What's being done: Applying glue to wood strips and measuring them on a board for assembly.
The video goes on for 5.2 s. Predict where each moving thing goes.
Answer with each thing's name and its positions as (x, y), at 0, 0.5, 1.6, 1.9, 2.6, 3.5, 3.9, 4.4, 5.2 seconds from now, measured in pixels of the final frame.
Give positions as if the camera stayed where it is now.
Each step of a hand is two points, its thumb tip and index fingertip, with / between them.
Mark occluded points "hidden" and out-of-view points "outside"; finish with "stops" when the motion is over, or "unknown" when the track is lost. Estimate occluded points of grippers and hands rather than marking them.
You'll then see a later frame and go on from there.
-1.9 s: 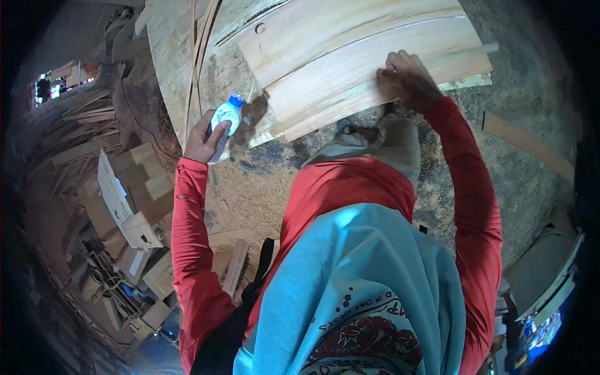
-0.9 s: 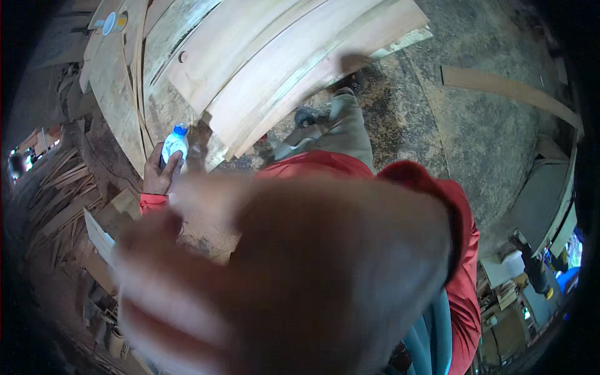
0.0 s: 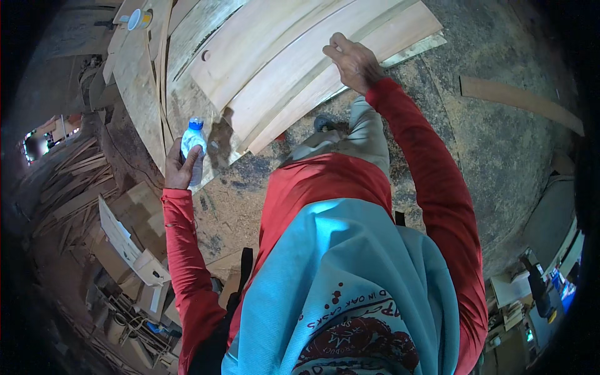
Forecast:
plastic glue bottle with blue cap: (194, 144) (192, 165) (195, 171) (195, 168) (197, 165) (198, 158) (194, 159) (193, 155) (195, 160)
long thin wood strip: (326, 64) (301, 40) (293, 38) (297, 37) (316, 59) (324, 58) (327, 56) (331, 54) (321, 62)
left hand: (198, 146)/(196, 141) (196, 164)/(195, 161) (199, 170)/(195, 167) (199, 169)/(196, 165) (200, 166)/(198, 161) (203, 160)/(199, 150) (197, 160)/(194, 153) (195, 156)/(192, 148) (198, 161)/(194, 152)
right hand: (337, 57)/(328, 51) (319, 29)/(315, 25) (305, 25)/(303, 20) (305, 25)/(303, 21) (331, 39)/(331, 38) (339, 46)/(336, 40) (336, 56)/(333, 44) (339, 56)/(336, 43) (341, 52)/(336, 39)

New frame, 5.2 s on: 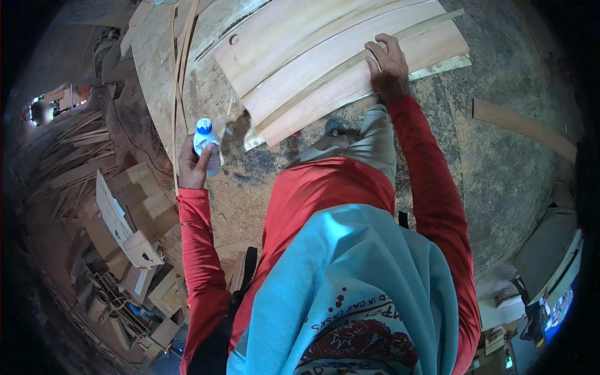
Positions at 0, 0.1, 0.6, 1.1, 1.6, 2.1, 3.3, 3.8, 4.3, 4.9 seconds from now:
plastic glue bottle with blue cap: (207, 144) (208, 145) (208, 143) (209, 142) (197, 139) (189, 137) stops
left hand: (211, 145)/(207, 135) (212, 145)/(207, 135) (211, 144)/(207, 134) (214, 143)/(210, 133) (201, 140)/(194, 130) (193, 138)/(185, 133) (235, 141)/(227, 125) (237, 153)/(236, 134) (251, 121)/(245, 92) (249, 129)/(240, 96)
right hand: (370, 58)/(367, 44) (371, 57)/(369, 44) (369, 58)/(368, 44) (372, 59)/(369, 44) (374, 58)/(369, 44) (376, 57)/(370, 44) (376, 56)/(369, 41) (377, 58)/(372, 43) (378, 58)/(371, 41) (297, 79)/(283, 48)

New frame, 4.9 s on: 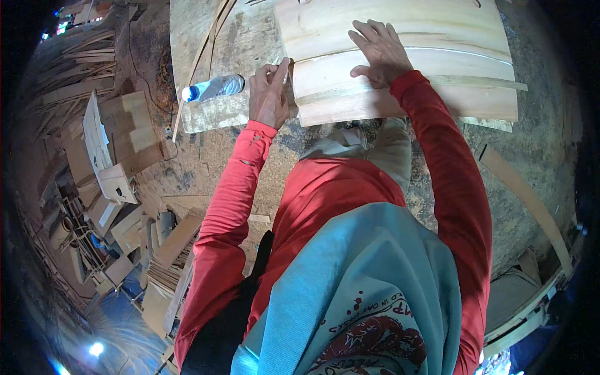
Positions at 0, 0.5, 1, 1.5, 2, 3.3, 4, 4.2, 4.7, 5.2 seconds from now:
left hand: (283, 99)/(288, 62) (286, 98)/(288, 62) (298, 90)/(297, 62) (291, 95)/(297, 66) (286, 96)/(297, 65) (254, 123)/(259, 93) (289, 100)/(294, 67) (287, 99)/(295, 65) (288, 110)/(294, 72) (306, 95)/(317, 59)
right hand: (353, 69)/(353, 32) (344, 58)/(350, 25) (351, 51)/(349, 26) (349, 51)/(349, 26) (351, 50)/(348, 26) stops

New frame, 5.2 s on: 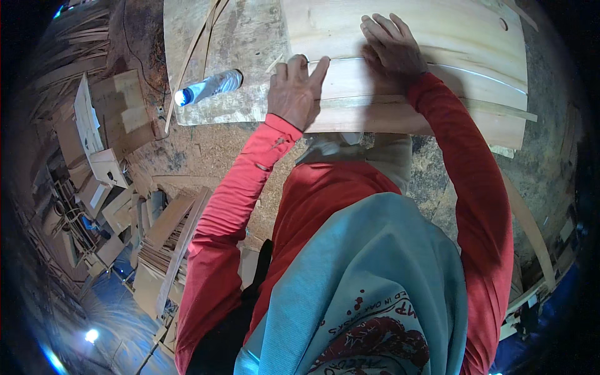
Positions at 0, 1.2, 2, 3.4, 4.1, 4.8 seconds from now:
left hand: (309, 97)/(324, 60) (308, 112)/(305, 74) (328, 136)/(317, 98) (307, 112)/(295, 89) (341, 103)/(346, 69) (422, 94)/(447, 70)
right hand: (366, 49)/(363, 27) (365, 63)/(364, 35) (377, 91)/(363, 38) (383, 92)/(360, 39) (373, 83)/(364, 36) (504, 146)/(518, 149)

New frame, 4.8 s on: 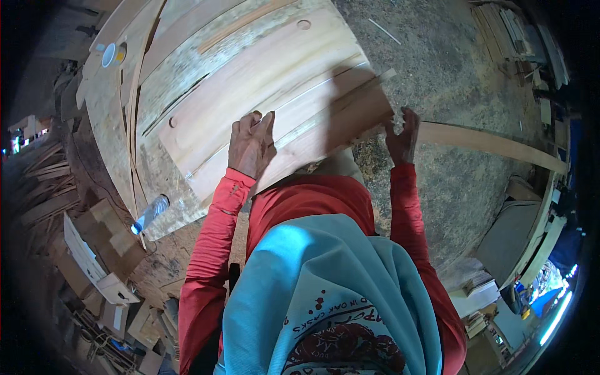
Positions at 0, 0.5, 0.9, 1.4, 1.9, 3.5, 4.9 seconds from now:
long thin wood strip: (295, 131) (295, 131) (295, 131) (295, 131) (295, 131) (286, 139) (268, 102)
left hand: (267, 147)/(271, 115) (340, 93)/(351, 68) (315, 102)/(330, 77) (298, 153)/(298, 137) (311, 160)/(310, 148) (276, 175)/(266, 167) (172, 178)/(164, 175)
right hand: (387, 119)/(402, 108) (388, 119)/(396, 108) (393, 111)/(400, 101) (382, 72)/(386, 44) (370, 82)/(363, 57) (419, 26)/(413, 10) (374, 47)/(372, 45)

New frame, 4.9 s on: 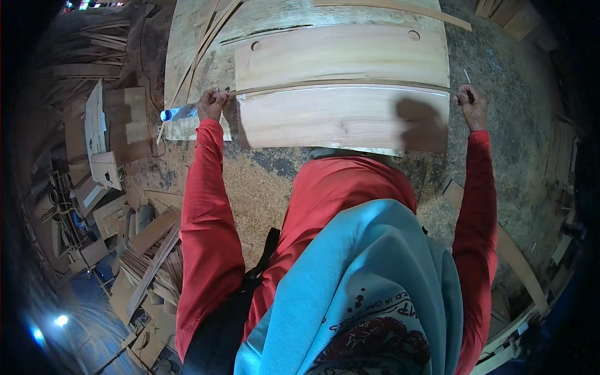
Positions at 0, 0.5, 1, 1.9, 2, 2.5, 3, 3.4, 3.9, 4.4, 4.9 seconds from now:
long thin wood strip: (345, 82) (345, 86) (345, 87) (341, 85) (342, 85) (342, 85) (340, 84) (338, 86) (339, 86) (333, 86) (342, 87)
left hand: (223, 94)/(218, 87) (229, 95)/(228, 93) (230, 97)/(228, 94) (228, 99)/(226, 96) (226, 99)/(225, 95) (221, 98)/(221, 96) (221, 100)/(220, 97) (221, 101)/(219, 99) (221, 103)/(219, 99) (219, 105)/(217, 102) (229, 100)/(227, 99)
right hand: (460, 93)/(459, 90) (463, 98)/(462, 96) (464, 97)/(463, 96) (458, 92)/(457, 89) (457, 92)/(455, 93) (454, 92)/(451, 93) (453, 92)/(451, 89) (453, 94)/(451, 89) (454, 94)/(451, 89) (450, 91)/(446, 88) (458, 95)/(455, 94)

